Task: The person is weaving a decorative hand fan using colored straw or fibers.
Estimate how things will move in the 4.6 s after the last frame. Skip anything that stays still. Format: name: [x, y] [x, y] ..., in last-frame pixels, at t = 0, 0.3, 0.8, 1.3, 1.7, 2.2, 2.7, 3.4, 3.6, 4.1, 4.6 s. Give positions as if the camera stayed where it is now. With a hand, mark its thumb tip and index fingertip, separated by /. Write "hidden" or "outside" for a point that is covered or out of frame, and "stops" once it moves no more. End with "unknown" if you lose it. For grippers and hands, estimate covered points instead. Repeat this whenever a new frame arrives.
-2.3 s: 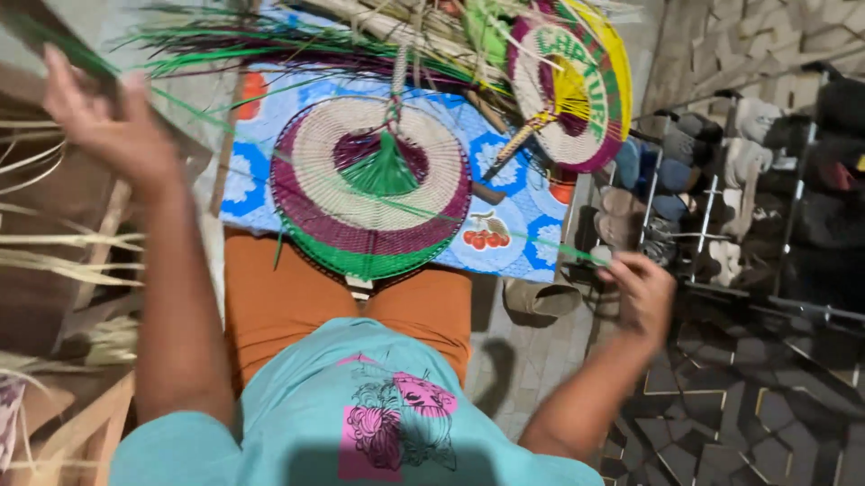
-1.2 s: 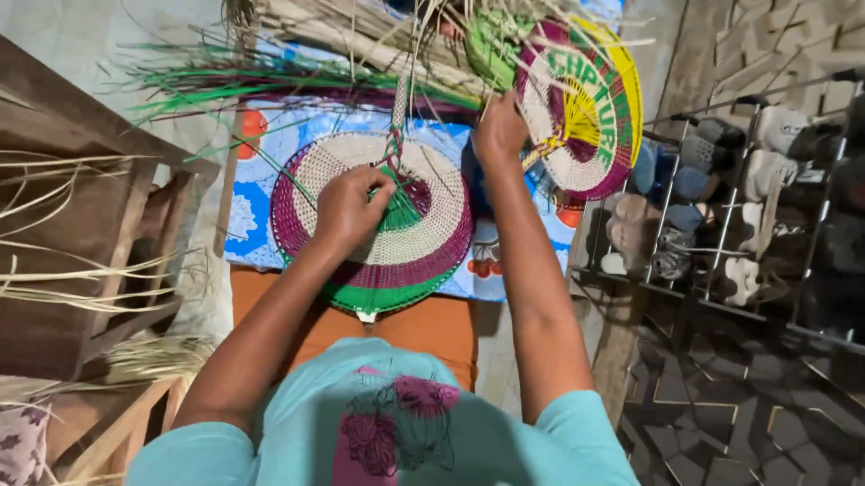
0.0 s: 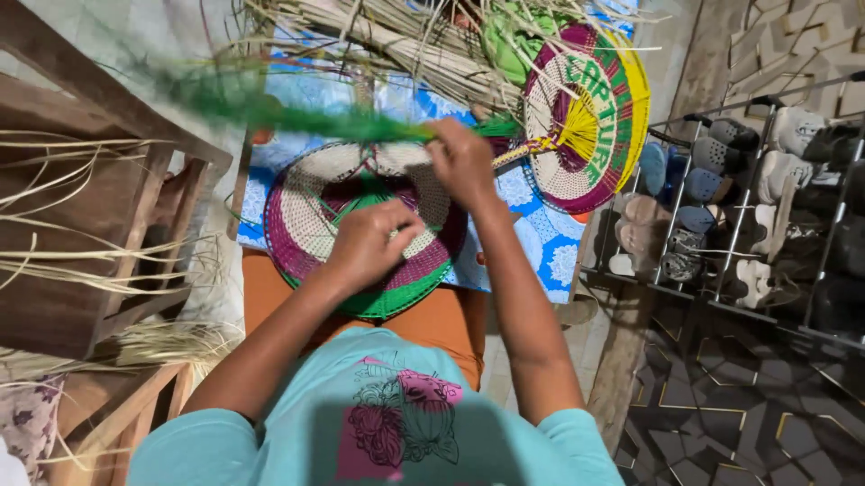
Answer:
bundle of green and purple straw: [358, 124] [380, 175] [385, 181] [390, 186] [396, 187] [402, 187] [404, 189] [409, 180] [416, 184] [400, 182] [451, 180]
left hand: [416, 226]/[418, 225] [392, 199]/[391, 199] [385, 192]/[381, 195] [389, 194]/[384, 197] [394, 194]/[390, 196] [395, 199]/[399, 197] [403, 203]/[402, 179] [411, 195]/[411, 184] [416, 200]/[417, 186] [402, 201]/[404, 189] [490, 191]/[490, 205]
right hand: [432, 144]/[422, 127] [411, 197]/[404, 148] [412, 209]/[429, 157] [408, 213]/[424, 161] [415, 214]/[435, 161] [424, 216]/[449, 163] [430, 216]/[458, 163] [429, 200]/[440, 190] [429, 198]/[441, 194] [551, 199]/[556, 205] [567, 271]/[569, 257]

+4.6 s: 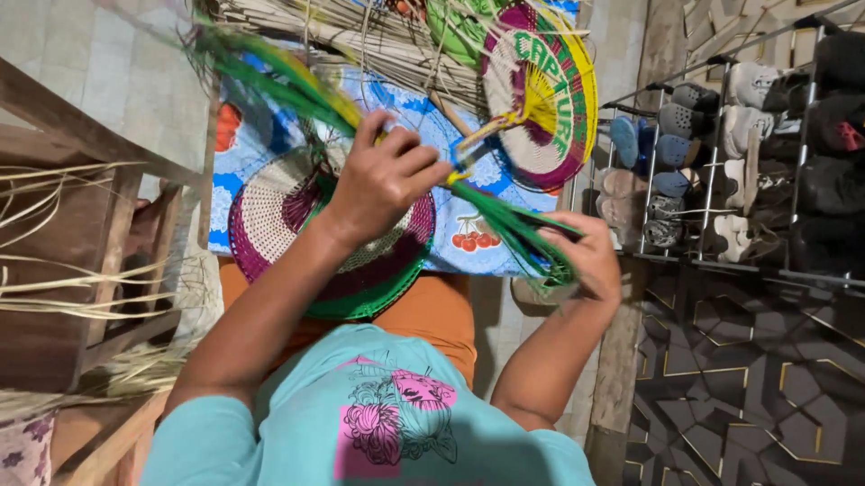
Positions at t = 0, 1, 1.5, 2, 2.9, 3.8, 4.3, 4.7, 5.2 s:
bundle of green and purple straw: [412, 155] [392, 123] [351, 148] [344, 152] [347, 149] [343, 142] stops
left hand: [441, 151]/[443, 165] [368, 165]/[374, 160] [377, 198]/[370, 198] [366, 195]/[359, 210] [364, 195]/[361, 205] [358, 191]/[356, 199] [353, 193]/[357, 198] stops
right hand: [536, 231]/[537, 217] [439, 183]/[445, 182] [394, 243]/[393, 221] [390, 243]/[403, 210] [405, 234]/[396, 226] [396, 235]/[400, 218] [393, 237]/[401, 234] [388, 231]/[386, 229] [387, 229]/[387, 226]

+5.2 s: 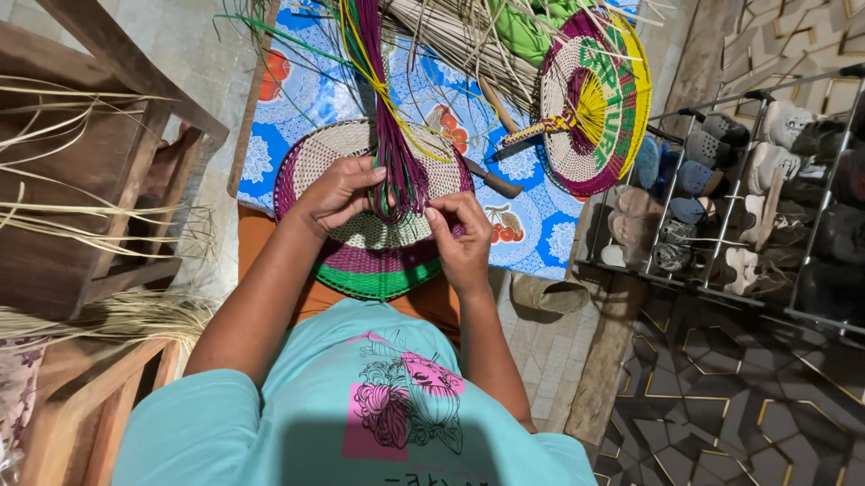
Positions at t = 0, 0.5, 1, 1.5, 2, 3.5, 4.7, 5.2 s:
bundle of green and purple straw: [384, 113] [408, 85] [450, 84] [449, 88] [451, 76] [432, 108] stops
single purple straw strand: [424, 200] [452, 215] [513, 233] [479, 174] [577, 315] [370, 219] [461, 246] [494, 217]
left hand: [387, 172]/[390, 177] [420, 141]/[424, 142] [462, 127]/[456, 133] [457, 129]/[447, 134] [468, 117]/[457, 120] [245, 119]/[250, 159] [451, 259]/[451, 245] [465, 271]/[464, 262]
right hand: [428, 207]/[428, 204] [469, 235]/[469, 233] [534, 286]/[546, 277] [488, 177]/[482, 169] [696, 311]/[692, 305] [488, 239]/[487, 252] [470, 246]/[475, 227] [488, 237]/[504, 222]

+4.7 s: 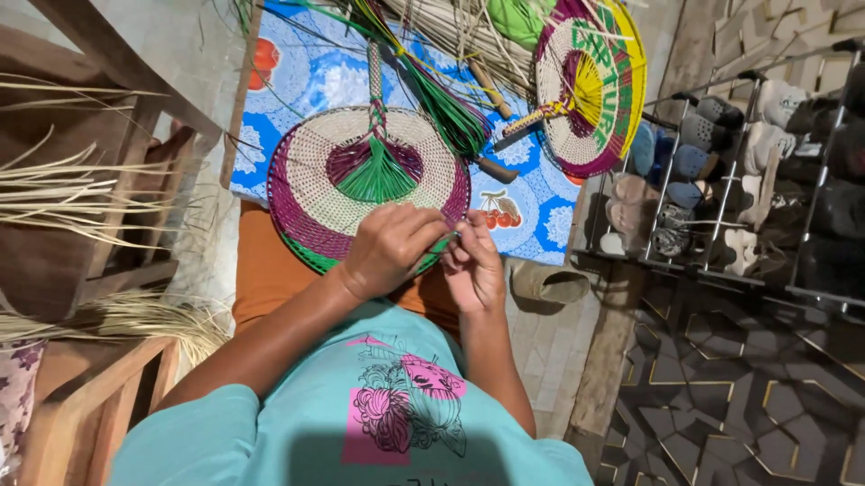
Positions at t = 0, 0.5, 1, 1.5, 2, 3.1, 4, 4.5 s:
single purple straw strand: [456, 229] [487, 197] [489, 217] [439, 149] [430, 148] [412, 221] [421, 212] [415, 213]
small knife: [488, 166] [488, 166] [488, 166] [485, 162] [538, 220] [430, 204] [435, 201] [452, 207]
left hand: [446, 241]/[445, 227] [459, 250]/[459, 242] [380, 201]/[386, 205] [376, 180]/[378, 173] [385, 169]/[387, 168] [406, 222]/[414, 225] [413, 218]/[418, 214] [387, 214]/[390, 212]
right hand: [465, 230]/[469, 211] [482, 219]/[498, 203] [703, 205]/[706, 210] [485, 172]/[488, 156] [541, 225]/[543, 229] [427, 208]/[433, 249] [434, 208]/[445, 245] [449, 207]/[454, 250]

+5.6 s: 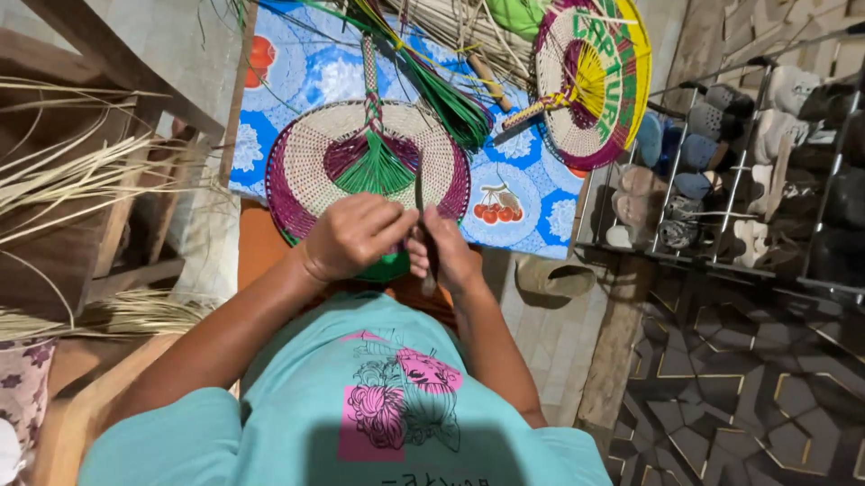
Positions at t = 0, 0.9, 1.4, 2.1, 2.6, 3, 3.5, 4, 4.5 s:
single purple straw strand: [416, 216] [398, 199] [378, 178] [425, 213] [341, 152] [397, 216] [423, 200] [394, 180] [413, 214]
small knife: [420, 216] [498, 196] [534, 199] [449, 199] [589, 221] [416, 197] [470, 190] [567, 216] [425, 195]
left hand: [408, 228]/[412, 219] [314, 188]/[321, 189] [345, 174]/[342, 170] [421, 211]/[424, 207] [289, 162]/[287, 160] [391, 215]/[386, 210] [422, 211]/[422, 202] [387, 185]/[388, 184] [412, 226]/[414, 230]
right hand: [425, 208]/[416, 239] [506, 196]/[499, 236] [537, 200]/[516, 235] [448, 198]/[451, 241] [603, 214]/[575, 252] [389, 229]/[410, 229] [436, 182]/[437, 188] [581, 213]/[542, 211] [422, 207]/[432, 242]

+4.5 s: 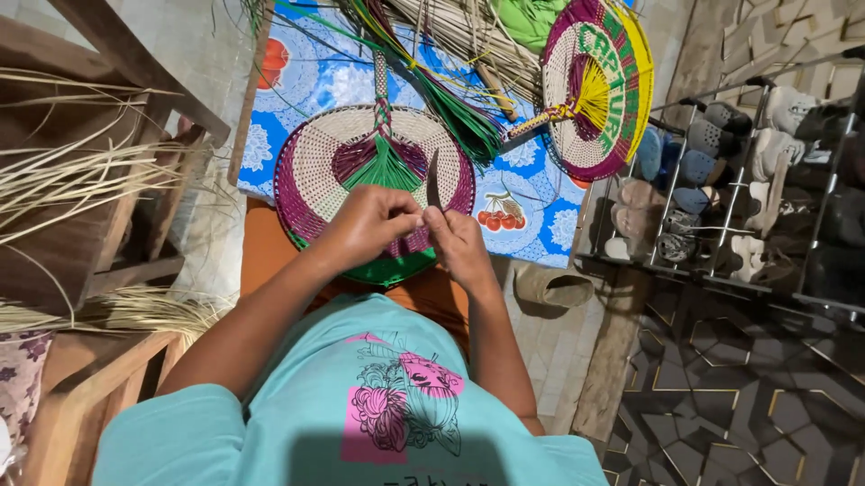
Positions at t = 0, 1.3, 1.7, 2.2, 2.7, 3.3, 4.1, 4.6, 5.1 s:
single purple straw strand: [422, 213] [426, 211] [383, 193] [431, 212] [406, 198] [406, 186] [441, 216] [373, 175] [413, 230]
small knife: [434, 196] [449, 202] [503, 212] [445, 195] [507, 214] [549, 220] [451, 211] [553, 207] [428, 210]
left hand: [421, 225]/[423, 229] [416, 213]/[415, 212] [289, 171]/[287, 169] [430, 211]/[434, 206] [347, 187]/[344, 186] [283, 151]/[283, 149] [432, 220]/[422, 226] [306, 156]/[306, 154] [402, 230]/[403, 226]
right hand: [430, 207]/[438, 243] [447, 202]/[451, 245] [502, 209]/[495, 251] [443, 197]/[450, 239] [508, 209]/[499, 250] [559, 216]/[539, 254] [459, 205]/[448, 245] [562, 210]/[542, 240] [426, 212]/[430, 253]

